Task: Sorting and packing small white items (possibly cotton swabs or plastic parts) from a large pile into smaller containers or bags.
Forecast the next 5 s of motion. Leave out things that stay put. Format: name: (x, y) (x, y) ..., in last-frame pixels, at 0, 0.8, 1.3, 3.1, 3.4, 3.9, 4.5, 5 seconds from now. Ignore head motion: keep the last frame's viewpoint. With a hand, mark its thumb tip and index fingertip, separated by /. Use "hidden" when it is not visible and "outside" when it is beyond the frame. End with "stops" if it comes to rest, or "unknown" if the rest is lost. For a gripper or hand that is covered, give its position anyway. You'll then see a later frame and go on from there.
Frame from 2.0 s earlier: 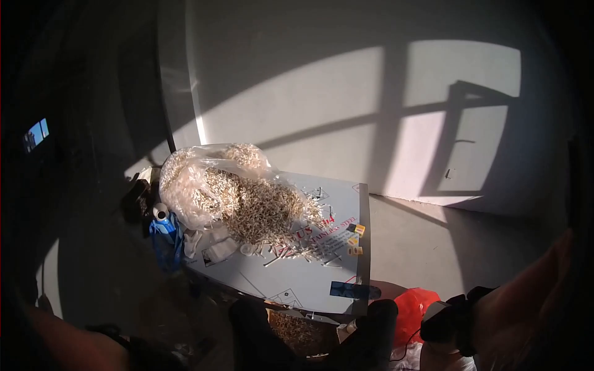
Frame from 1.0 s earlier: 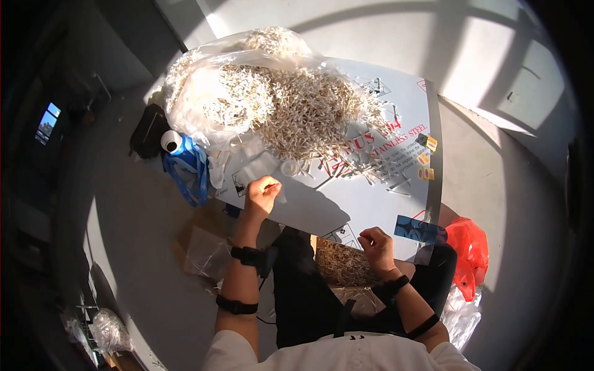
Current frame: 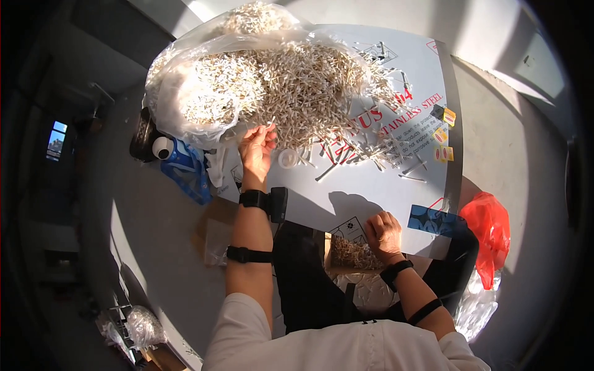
left hand: (262, 126)/(262, 126) (336, 236)/(339, 236) (277, 166)/(278, 169) (302, 147)/(299, 139) (316, 138)/(321, 123) (334, 147)/(339, 129) (351, 115)/(352, 111) (333, 113)/(333, 110)

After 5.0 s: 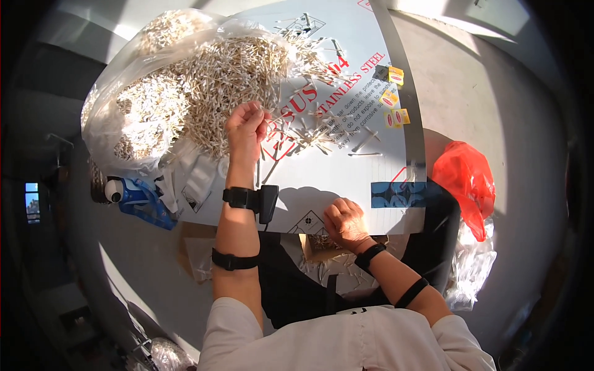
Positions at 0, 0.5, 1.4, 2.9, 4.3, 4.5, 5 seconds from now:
left hand: (260, 109)/(259, 106) (306, 141)/(301, 143) (315, 213)/(309, 212) (304, 148)/(302, 134) (296, 139)/(295, 139) (311, 128)/(311, 125) (301, 108)/(300, 107)

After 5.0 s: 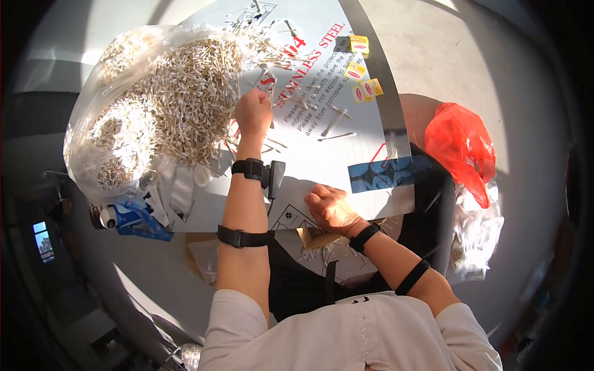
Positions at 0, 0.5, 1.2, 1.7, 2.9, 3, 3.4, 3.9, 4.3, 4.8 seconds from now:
left hand: (265, 99)/(264, 98) (275, 105)/(274, 104) (282, 103)/(279, 103) (267, 130)/(265, 133) (250, 109)/(246, 109) (257, 109)/(254, 109) (247, 131)/(247, 135) (263, 190)/(256, 189) (327, 110)/(334, 101) (299, 211)/(294, 213)
right hand: (315, 205)/(311, 202) (315, 205)/(313, 203) (315, 205)/(314, 203) (315, 204)/(312, 200) (315, 199)/(312, 192) (317, 199)/(315, 192) (319, 198)/(313, 189) (316, 193)/(314, 188) (315, 199)/(315, 193) (316, 194)/(313, 188)

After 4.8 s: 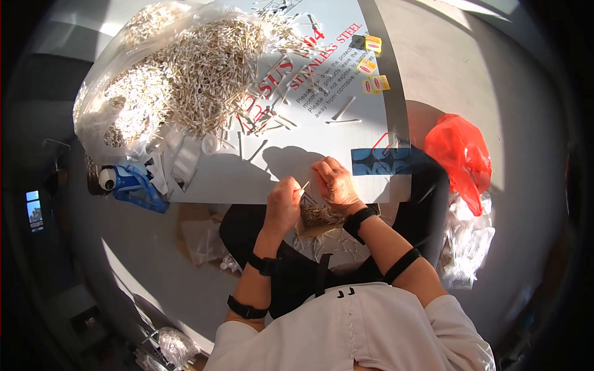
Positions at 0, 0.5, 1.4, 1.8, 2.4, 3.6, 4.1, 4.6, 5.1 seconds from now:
white tissue: (156, 173) (156, 173) (156, 173) (156, 173) (156, 173) (156, 173) (156, 173) (156, 173) (243, 147)
pile of cotton swabs: (212, 74) (212, 74) (211, 66) (194, 58) (197, 66) (183, 66) (186, 70) stops
left hand: (299, 189)/(294, 190) (274, 152)/(255, 133) (259, 94)/(272, 72) (222, 65)/(236, 48) (248, 69)/(249, 69) (206, 98)/(220, 84) (182, 167)/(181, 164) (168, 188)/(163, 187) (255, 173)/(250, 168)
right hand: (318, 175)/(315, 169) (353, 130)/(364, 99) (308, 56)/(311, 35) (259, 45)/(261, 32) (288, 73)/(292, 73) (268, 46)/(271, 44) (229, 104)/(231, 102) (284, 166)/(288, 165) (256, 160)/(254, 147)

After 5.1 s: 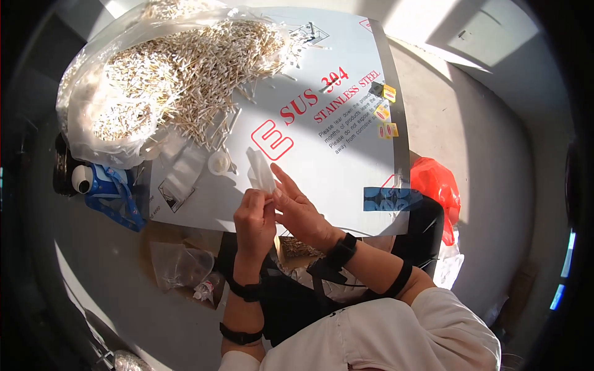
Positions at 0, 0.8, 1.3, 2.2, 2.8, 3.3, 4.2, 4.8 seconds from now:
white tissue: (261, 173) (332, 101) (315, 68) (301, 65) (290, 79) (266, 85) (264, 102) (331, 90)
left hand: (271, 202)/(268, 196) (246, 189)/(242, 173) (276, 183)/(275, 169) (253, 73)/(265, 60) (250, 78)/(256, 70) (240, 111)/(246, 97) (228, 101)/(232, 90) (227, 173)/(213, 154)
right hand: (280, 189)/(270, 174) (341, 117)/(340, 100) (319, 82)/(325, 66) (311, 79)/(312, 63) (302, 98)/(299, 78) (278, 95)/(268, 78) (281, 108)/(266, 97) (334, 108)/(332, 90)

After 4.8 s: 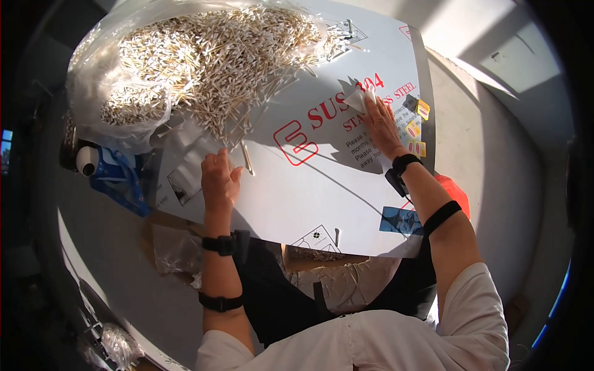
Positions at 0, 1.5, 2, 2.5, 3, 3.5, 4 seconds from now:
small round white plastic container: hidden (247, 180) (384, 205) (405, 221) (230, 186) (212, 181) (212, 181)
white tissue: (361, 97) hidden (255, 145) (290, 159) (283, 174) (275, 189) (271, 184)
left hand: (241, 171)/(228, 150) (276, 207)/(275, 199) (241, 148)/(239, 145) (284, 168)/(285, 165) (278, 203)/(267, 195) (268, 199)/(266, 196) (263, 179)/(262, 176)
right hand: (361, 117)/(361, 97) (255, 190)/(251, 178) (377, 215)/(384, 200) (393, 225)/(404, 217) (242, 193)/(237, 181) (315, 196)/(325, 191) (350, 220)/(355, 219)

